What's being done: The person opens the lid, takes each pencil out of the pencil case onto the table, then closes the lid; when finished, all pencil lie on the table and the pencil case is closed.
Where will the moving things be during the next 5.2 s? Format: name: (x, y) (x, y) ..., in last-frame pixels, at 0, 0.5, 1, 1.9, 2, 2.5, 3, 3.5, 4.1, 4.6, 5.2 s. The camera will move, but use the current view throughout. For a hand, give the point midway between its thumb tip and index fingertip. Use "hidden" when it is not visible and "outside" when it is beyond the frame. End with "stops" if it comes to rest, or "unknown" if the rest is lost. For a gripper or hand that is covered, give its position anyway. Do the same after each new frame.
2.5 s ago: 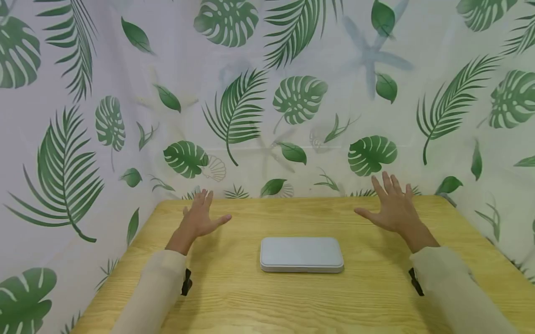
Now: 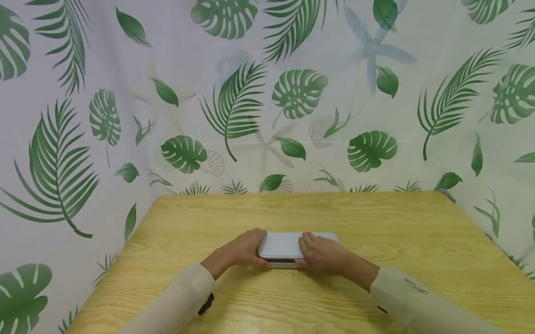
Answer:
black pencil: hidden hidden hidden hidden hidden hidden (300, 241) (301, 232) (336, 209) (364, 219) (369, 227)
left hand: (278, 246) (273, 236) stops
right hand: (305, 244) (305, 225) (301, 207) (313, 211) (316, 216) (319, 235) (317, 237) (318, 232) (342, 218) (366, 226) (371, 233)

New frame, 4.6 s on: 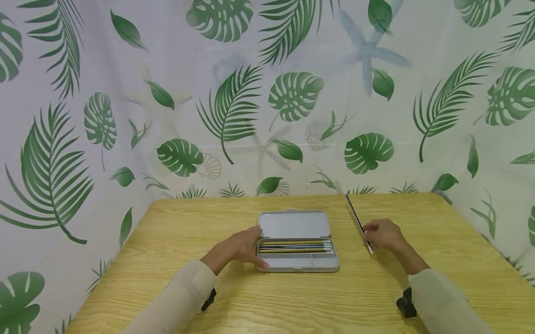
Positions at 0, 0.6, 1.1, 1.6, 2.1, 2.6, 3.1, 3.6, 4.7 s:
yellow pencil: hidden hidden hidden hidden (293, 246) (294, 244) (313, 222) (355, 223) (369, 233)
right hand: (364, 228) (368, 235) (347, 224) (319, 238) (317, 244) (318, 241) (329, 226) (356, 221) (370, 228)

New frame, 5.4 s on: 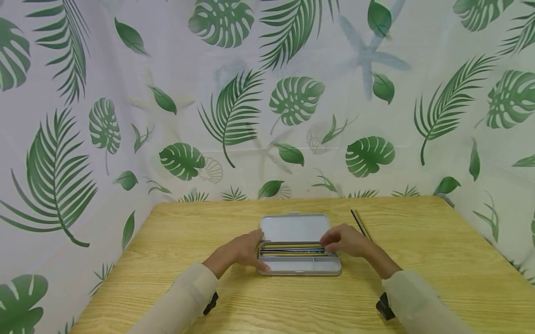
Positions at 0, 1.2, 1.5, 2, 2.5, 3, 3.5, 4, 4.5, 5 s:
black pencil: hidden (294, 253) (301, 239) (328, 216) (366, 226) (380, 235) (374, 233) stops
right hand: (326, 240) (320, 248) (321, 240) (338, 223) (367, 226) (381, 235) unknown

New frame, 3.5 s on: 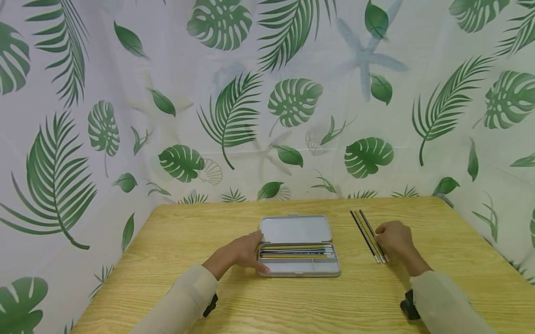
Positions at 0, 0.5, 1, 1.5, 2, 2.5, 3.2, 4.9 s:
dark blue-black pencil: hidden hidden hidden hidden (296, 255) (295, 253) (320, 218) hidden

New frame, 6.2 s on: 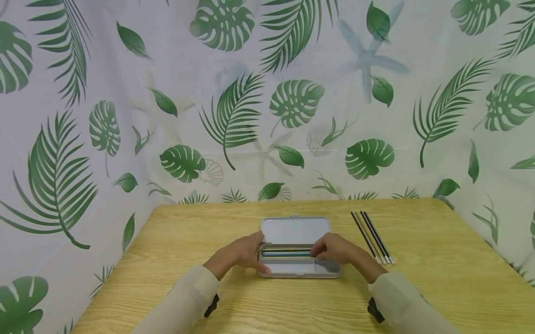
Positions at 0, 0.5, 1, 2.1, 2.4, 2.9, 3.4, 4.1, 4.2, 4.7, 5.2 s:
yellow pencil: (296, 257) (297, 257) (300, 248) (367, 220) (386, 229) (396, 240) stops
right hand: (318, 250) (320, 251) (320, 246) (364, 222) (381, 227) (391, 239) (389, 235) (321, 242) (319, 247) (317, 252) (318, 252)

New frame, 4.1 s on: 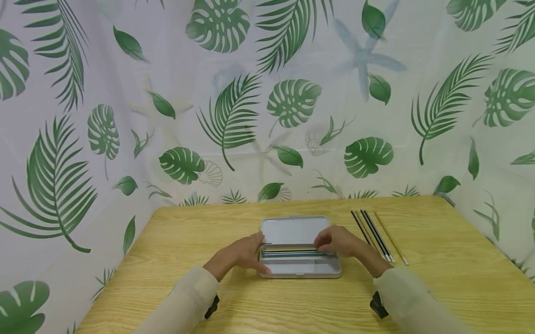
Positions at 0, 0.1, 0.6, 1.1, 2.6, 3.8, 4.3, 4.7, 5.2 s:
red pencil: hidden hidden hidden (296, 257) (355, 221) (399, 239) stops
right hand: (321, 242) (319, 247) (317, 252) (318, 251) (360, 224) (400, 239) (380, 228) (340, 235) (323, 246)

